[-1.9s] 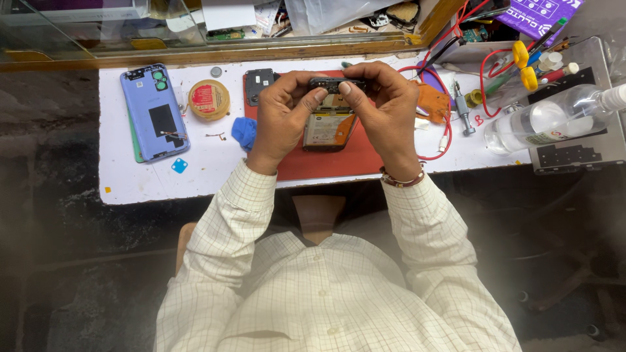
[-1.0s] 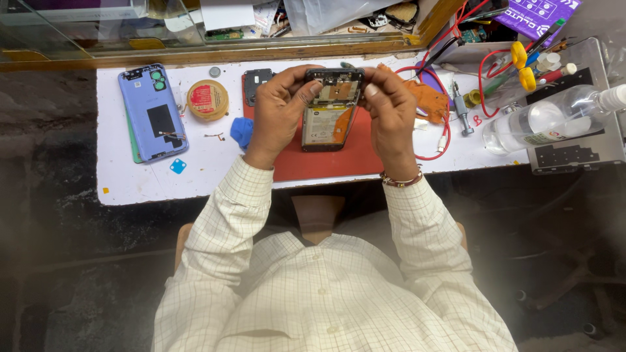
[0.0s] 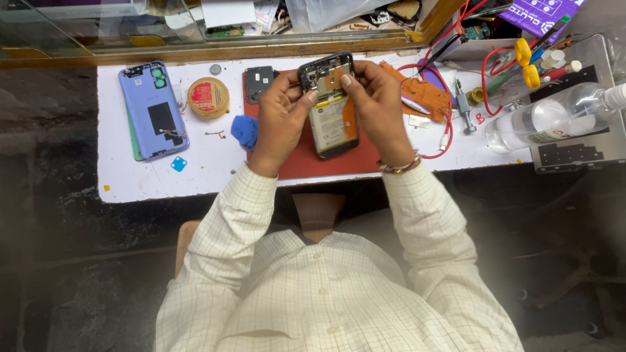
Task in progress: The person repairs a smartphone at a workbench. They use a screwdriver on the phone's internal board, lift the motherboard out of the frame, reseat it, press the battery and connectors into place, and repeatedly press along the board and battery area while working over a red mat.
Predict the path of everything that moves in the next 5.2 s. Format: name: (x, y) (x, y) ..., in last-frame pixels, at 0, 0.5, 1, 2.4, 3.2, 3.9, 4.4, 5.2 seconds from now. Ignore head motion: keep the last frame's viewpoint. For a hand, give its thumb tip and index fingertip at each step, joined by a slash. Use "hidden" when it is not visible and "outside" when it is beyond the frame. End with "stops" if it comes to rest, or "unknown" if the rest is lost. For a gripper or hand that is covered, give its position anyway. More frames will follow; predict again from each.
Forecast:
opened smartphone with exposed battery and board: (331, 106) (333, 127) (329, 125) (331, 97) stops
left hand: (316, 94)/(314, 74) (305, 120)/(302, 112) (315, 124)/(298, 112) (321, 99)/(306, 58) (314, 94)/(313, 72) (311, 93)/(311, 74) (312, 95)/(312, 78) (317, 89)/(315, 70)
right hand: (341, 74)/(336, 66) (329, 97)/(325, 82) (338, 152)/(353, 98) (329, 111)/(353, 72) (330, 101)/(330, 93) (330, 99)/(336, 84) (324, 88)/(347, 86) (325, 80)/(353, 74)

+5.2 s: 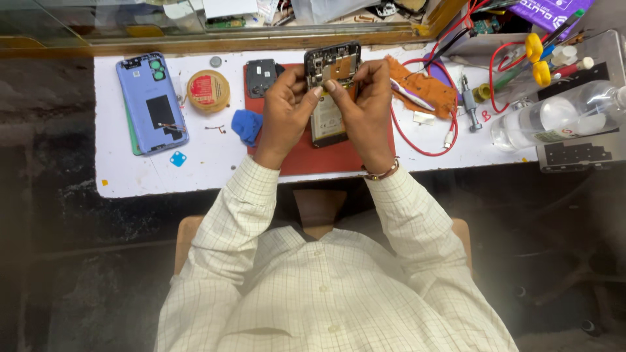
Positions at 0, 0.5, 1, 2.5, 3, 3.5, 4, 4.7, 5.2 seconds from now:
left hand: (322, 86)/(320, 67) (324, 78)/(325, 64) (327, 82)/(327, 67) (325, 87)/(326, 73) (326, 88)/(327, 73) (322, 89)/(325, 75) (326, 98)/(325, 79) (326, 99)/(328, 82) (323, 87)/(325, 70)
right hand: (330, 78)/(358, 72) (357, 69)/(370, 62) (355, 68)/(369, 71) (359, 72)/(371, 71) (357, 73)/(373, 75) (355, 72)/(375, 83) (347, 99)/(357, 88) (341, 106)/(341, 99) (355, 92)/(363, 80)

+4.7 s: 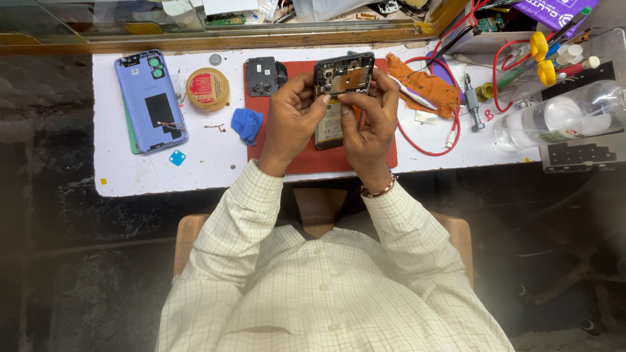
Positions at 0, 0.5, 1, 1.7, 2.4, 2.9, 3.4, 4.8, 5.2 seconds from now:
opened smartphone with exposed battery and board: (339, 101) (337, 97) (335, 102) (331, 109) (340, 110) (341, 110) (330, 120) (315, 143) (316, 144)
left hand: (327, 97)/(329, 80) (324, 85)/(326, 68) (324, 80)/(329, 66) (319, 83)/(323, 73) (321, 95)/(330, 74) (329, 101)/(331, 74) (330, 111)/(350, 79) (320, 175)/(331, 138) (320, 173)/(332, 134)
right hand: (342, 104)/(343, 97) (356, 90)/(364, 77) (353, 92)/(358, 71) (348, 92)/(355, 70) (340, 92)/(368, 65) (341, 93)/(370, 63) (379, 108)/(390, 84) (373, 140)/(374, 130) (372, 141)/(375, 132)

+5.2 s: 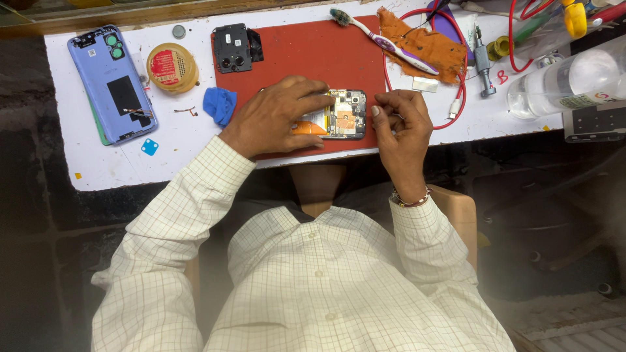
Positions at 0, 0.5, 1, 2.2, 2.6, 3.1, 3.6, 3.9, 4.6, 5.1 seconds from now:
opened smartphone with exposed battery and board: (313, 113) (312, 114) (311, 114) (315, 114) (318, 113) (323, 110) (329, 88) (346, 68) (335, 68) (336, 69)
left hand: (320, 145)/(330, 101) (322, 149)/(330, 106) (324, 149)/(329, 106) (326, 145)/(327, 98) (328, 145)/(330, 100) (333, 143)/(336, 92) (340, 122)/(322, 65) (349, 106)/(312, 46) (318, 61)/(320, 48) (319, 69)/(321, 51)
right hand: (375, 107)/(378, 97) (373, 108)/(377, 96) (373, 109)/(377, 97) (348, 125)/(336, 108) (349, 124)/(339, 107) (354, 125)/(343, 105) (358, 101)/(393, 60) (344, 83)/(363, 50) (335, 69)/(347, 33) (339, 67)/(347, 29)

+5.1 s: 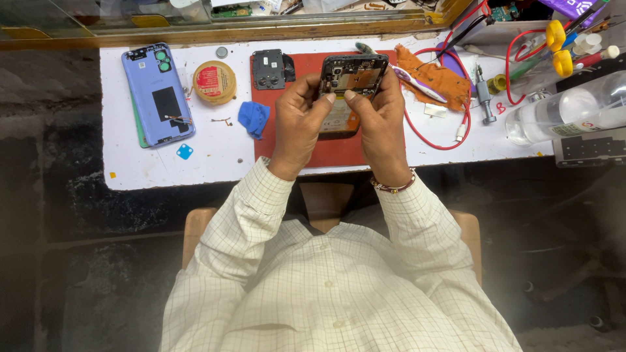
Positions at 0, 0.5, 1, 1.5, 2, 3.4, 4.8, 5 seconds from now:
opened smartphone with exposed battery and board: (347, 96) (344, 92) (342, 91) (339, 92) (339, 92) (338, 92) (334, 89) (333, 89)
left hand: (331, 95)/(334, 79) (326, 82)/(336, 67) (328, 81)/(330, 69) (326, 84)/(327, 72) (326, 86)/(328, 71) (323, 87)/(325, 74) (325, 80)/(325, 73) (325, 80)/(324, 75)
right hand: (350, 94)/(359, 62) (343, 76)/(365, 46) (337, 75)/(363, 42) (336, 78)/(359, 45) (340, 93)/(346, 84) (335, 81)/(352, 79) (342, 76)/(358, 73) (343, 76)/(358, 72)

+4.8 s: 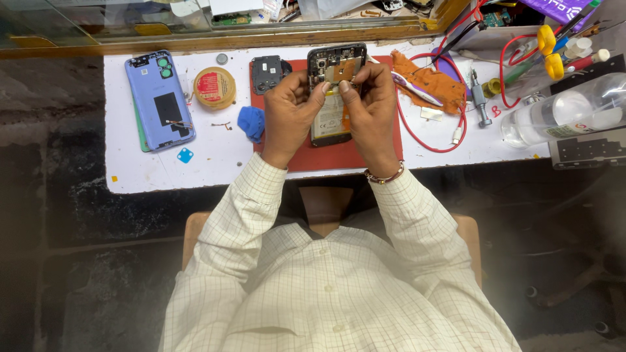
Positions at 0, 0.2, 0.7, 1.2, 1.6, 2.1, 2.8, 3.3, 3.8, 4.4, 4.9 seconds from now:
left hand: (325, 86)/(326, 80) (325, 86)/(324, 81) (324, 83)/(323, 79) (323, 85)/(325, 78) (324, 89)/(324, 79) (323, 90)/(324, 80) (320, 93)/(326, 78) (324, 93)/(328, 86) (325, 94)/(325, 92) (320, 100)/(322, 84) (321, 97)/(323, 83)
right hand: (342, 83)/(358, 79) (343, 83)/(358, 79) (338, 90)/(340, 83) (341, 93)/(338, 89) (342, 93)/(343, 87) (340, 93)/(355, 86) (334, 88)/(354, 95) (340, 89)/(361, 94) (336, 89)/(356, 94) (332, 85)/(354, 90) (339, 100)/(343, 94)

